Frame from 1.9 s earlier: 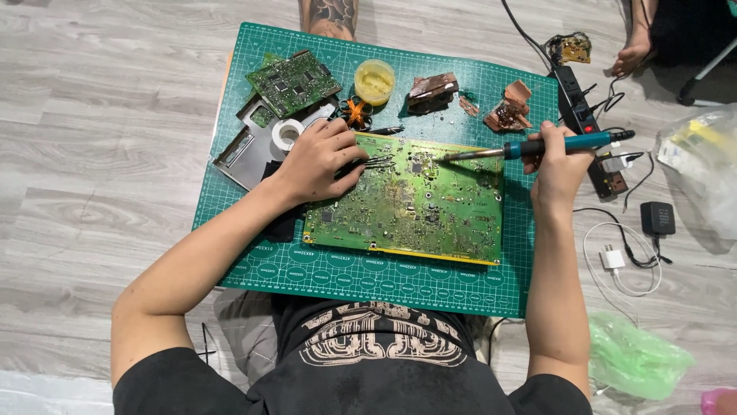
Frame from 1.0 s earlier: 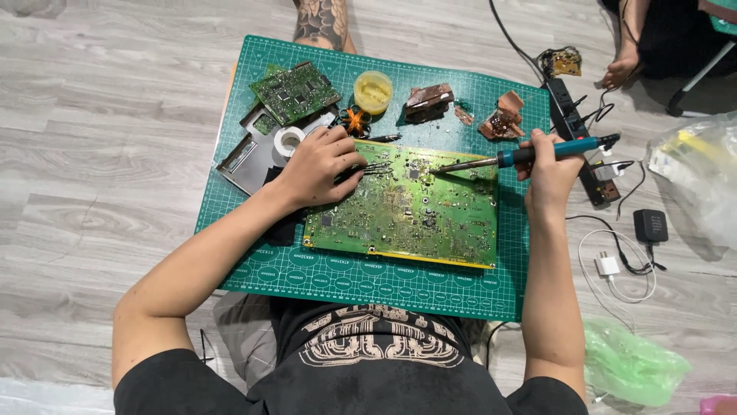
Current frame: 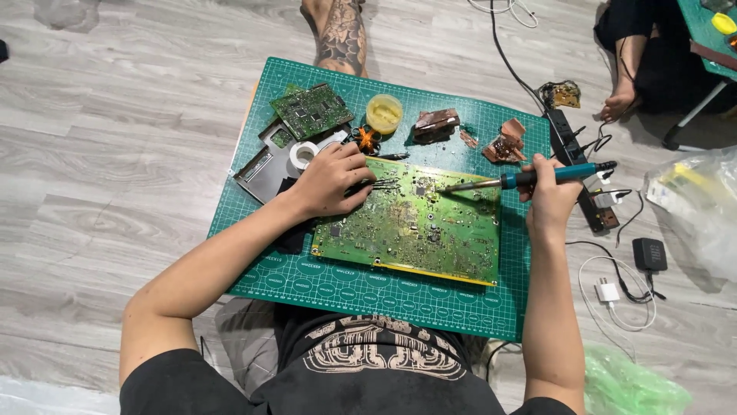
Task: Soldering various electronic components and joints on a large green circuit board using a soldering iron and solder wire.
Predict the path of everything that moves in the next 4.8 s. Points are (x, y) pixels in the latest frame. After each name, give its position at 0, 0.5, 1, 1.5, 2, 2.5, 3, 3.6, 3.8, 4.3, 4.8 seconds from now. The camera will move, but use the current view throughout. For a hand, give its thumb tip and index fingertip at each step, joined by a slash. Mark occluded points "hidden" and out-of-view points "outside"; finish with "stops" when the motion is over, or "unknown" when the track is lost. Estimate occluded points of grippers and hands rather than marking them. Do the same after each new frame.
right hand: (539, 155)/(531, 172) (539, 157)/(530, 174) (538, 155)/(531, 173) (542, 156)/(535, 174) (542, 156)/(534, 175) (542, 158)/(534, 175) (545, 157)/(534, 174) (545, 157)/(536, 175) (544, 157)/(536, 176) (543, 154)/(535, 174) (572, 161)/(546, 173)

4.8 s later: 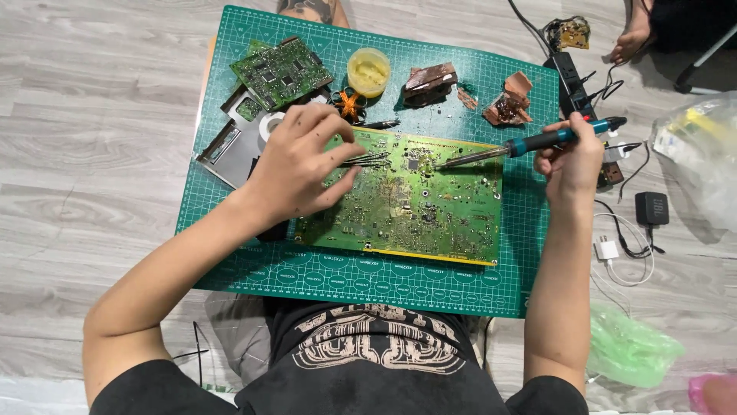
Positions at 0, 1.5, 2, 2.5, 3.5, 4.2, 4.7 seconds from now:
teal-handled soldering iron: (531, 143) (492, 122) (494, 121) (513, 114) (496, 116) (492, 120) (485, 107)
left hand: (358, 162)/(355, 149) (333, 193)/(339, 177) (358, 156)/(362, 136) (394, 121)/(385, 117) (386, 130)/(380, 128) (358, 161)/(359, 143) (257, 330)/(247, 327)
right hand: (584, 113)/(553, 128) (536, 145)/(516, 149) (533, 141)/(509, 138) (552, 142)/(521, 136) (540, 139)/(515, 134) (539, 147)/(509, 140) (635, 178)/(611, 162)

